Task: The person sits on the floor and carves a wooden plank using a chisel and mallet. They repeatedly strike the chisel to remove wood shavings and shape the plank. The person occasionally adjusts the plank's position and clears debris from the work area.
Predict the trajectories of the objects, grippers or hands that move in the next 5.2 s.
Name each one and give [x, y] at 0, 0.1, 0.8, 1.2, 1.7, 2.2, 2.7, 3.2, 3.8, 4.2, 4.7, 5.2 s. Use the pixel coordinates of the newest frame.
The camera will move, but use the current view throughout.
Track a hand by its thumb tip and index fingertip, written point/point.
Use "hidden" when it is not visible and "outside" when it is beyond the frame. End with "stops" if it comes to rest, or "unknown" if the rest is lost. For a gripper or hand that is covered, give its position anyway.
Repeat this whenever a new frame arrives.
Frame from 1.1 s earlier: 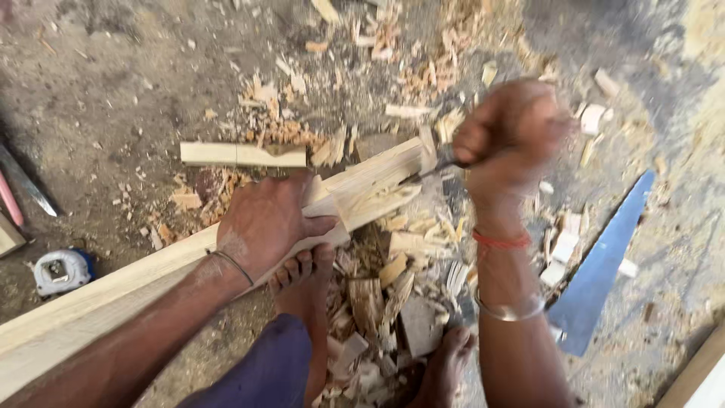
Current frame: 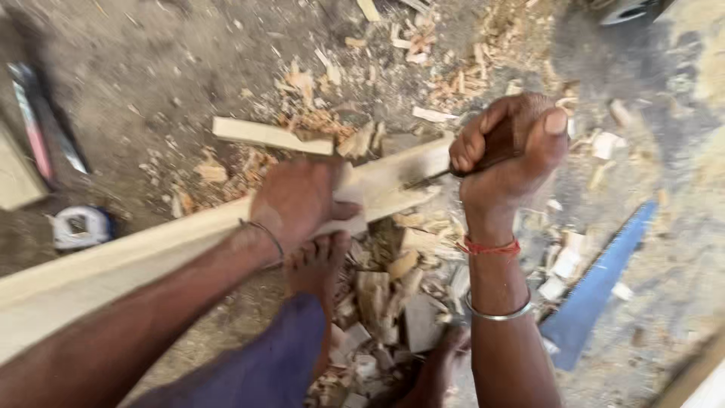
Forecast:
dark metal chisel: [446, 173] [450, 171] [453, 168] [435, 173] [441, 171] [438, 172] [427, 191] [435, 176] [498, 165] [464, 160] [470, 158] [472, 156]
left hand: [357, 214]/[325, 186] [359, 214]/[327, 188] [368, 213]/[341, 174] [366, 213]/[340, 175] [364, 211]/[340, 169] [367, 208]/[345, 175] [365, 206]/[344, 174] stops
right hand: [572, 126]/[501, 130] [571, 135]/[504, 137] [557, 118]/[508, 130] [578, 87]/[511, 115] [548, 105]/[501, 126] [527, 112]/[489, 134] [497, 122]/[466, 148] [538, 115]/[495, 136] [678, 179]/[600, 184] [608, 118]/[549, 134] [623, 122]/[563, 140] [636, 117]/[571, 137]

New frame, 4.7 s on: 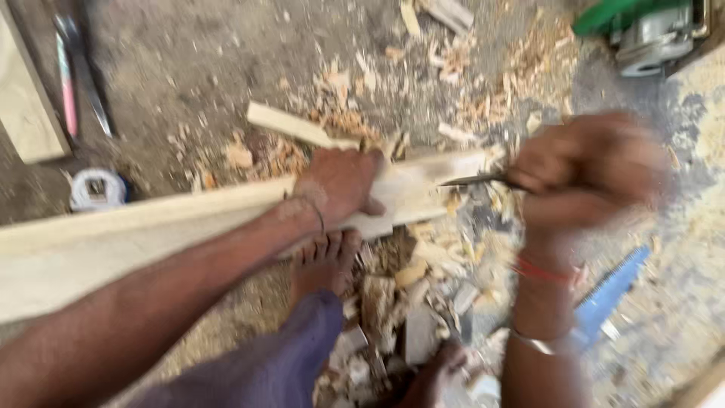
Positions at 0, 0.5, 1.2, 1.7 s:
dark metal chisel: [496, 177] [501, 175] [569, 171] [549, 174]
right hand: [650, 162]/[588, 172] [665, 159]/[597, 170] [712, 171]/[626, 173] [701, 170]/[619, 160]

